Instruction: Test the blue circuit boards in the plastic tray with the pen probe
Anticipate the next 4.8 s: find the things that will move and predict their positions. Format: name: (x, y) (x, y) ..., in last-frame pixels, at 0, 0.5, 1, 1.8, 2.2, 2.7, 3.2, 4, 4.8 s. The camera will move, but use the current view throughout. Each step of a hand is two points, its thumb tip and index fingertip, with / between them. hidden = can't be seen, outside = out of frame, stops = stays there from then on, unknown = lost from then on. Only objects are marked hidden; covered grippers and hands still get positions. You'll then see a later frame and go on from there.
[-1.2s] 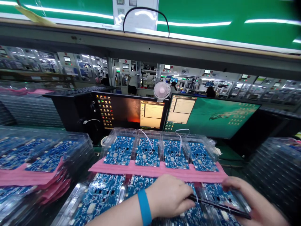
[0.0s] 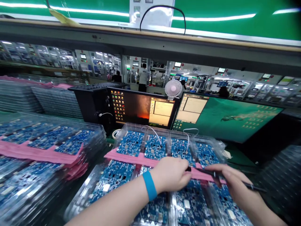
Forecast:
black marker pen: (230, 180) (169, 151) (167, 153) (174, 148) (174, 151) (180, 164) (165, 166) (162, 172) (163, 170)
black pen cap: (189, 169) hidden hidden (154, 151) (156, 153) (159, 164) hidden hidden hidden
white test cable: (156, 133) (156, 133) (156, 133) (156, 133) (156, 133) (156, 133) (156, 133) (159, 128) (133, 129)
left hand: (191, 178)/(183, 173) (156, 167)/(154, 168) (156, 168)/(154, 168) (156, 154)/(154, 153) (158, 158)/(159, 156) (162, 167)/(164, 166) (155, 147)/(154, 150) (162, 146)/(158, 147) (132, 141)/(129, 144)
right hand: (218, 170)/(206, 169) (162, 149)/(160, 151) (160, 151)/(159, 153) (172, 142)/(171, 147) (167, 146)/(161, 149) (168, 156)/(157, 153) (158, 160)/(155, 156) (159, 168)/(158, 166) (160, 169)/(154, 161)

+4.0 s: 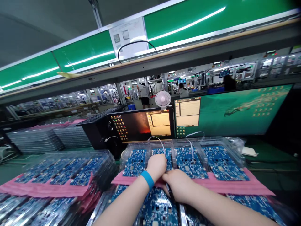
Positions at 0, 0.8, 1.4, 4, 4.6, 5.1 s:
black marker pen: (169, 190) (170, 188) (171, 188) hidden hidden (276, 215)
white test cable: (159, 141) (136, 148) stops
left hand: (166, 160)/(163, 162) (137, 161)/(134, 164) (140, 162)/(137, 165) outside/(225, 213) outside (199, 199)/(194, 195)
right hand: (165, 187)/(165, 183) (166, 187)/(159, 179) (165, 187)/(159, 177) unknown

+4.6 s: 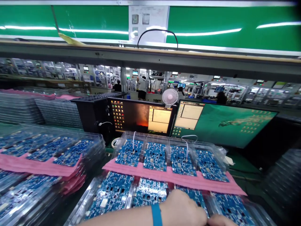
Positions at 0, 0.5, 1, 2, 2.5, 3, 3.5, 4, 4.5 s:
black marker pen: hidden (260, 209) (200, 166) (209, 169) (212, 181) (192, 168) (189, 163) (183, 155) (185, 156)
black pen cap: hidden (191, 185) (182, 178) (185, 171) (190, 182) (179, 170) (179, 170) (177, 165) (178, 165)
white test cable: (186, 143) (186, 143) (186, 143) (186, 143) (186, 143) (186, 143) (187, 142) (200, 151) (196, 164)
left hand: outside/(193, 222) (192, 192)/(187, 189) (183, 181)/(180, 182) (187, 174)/(185, 174) (193, 186)/(199, 187) (177, 172)/(178, 172) (177, 174)/(176, 173) (177, 169)/(175, 170) (178, 169)/(176, 169)

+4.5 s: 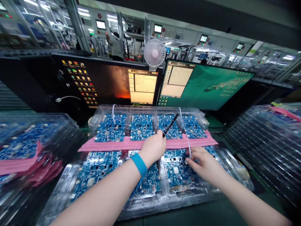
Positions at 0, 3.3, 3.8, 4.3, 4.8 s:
black marker pen: (171, 124) hidden (161, 133) (117, 131) (120, 128)
white test cable: (185, 131) (172, 123) stops
left hand: (165, 138)/(162, 138) (190, 191)/(177, 187) (117, 154)/(118, 155) stops

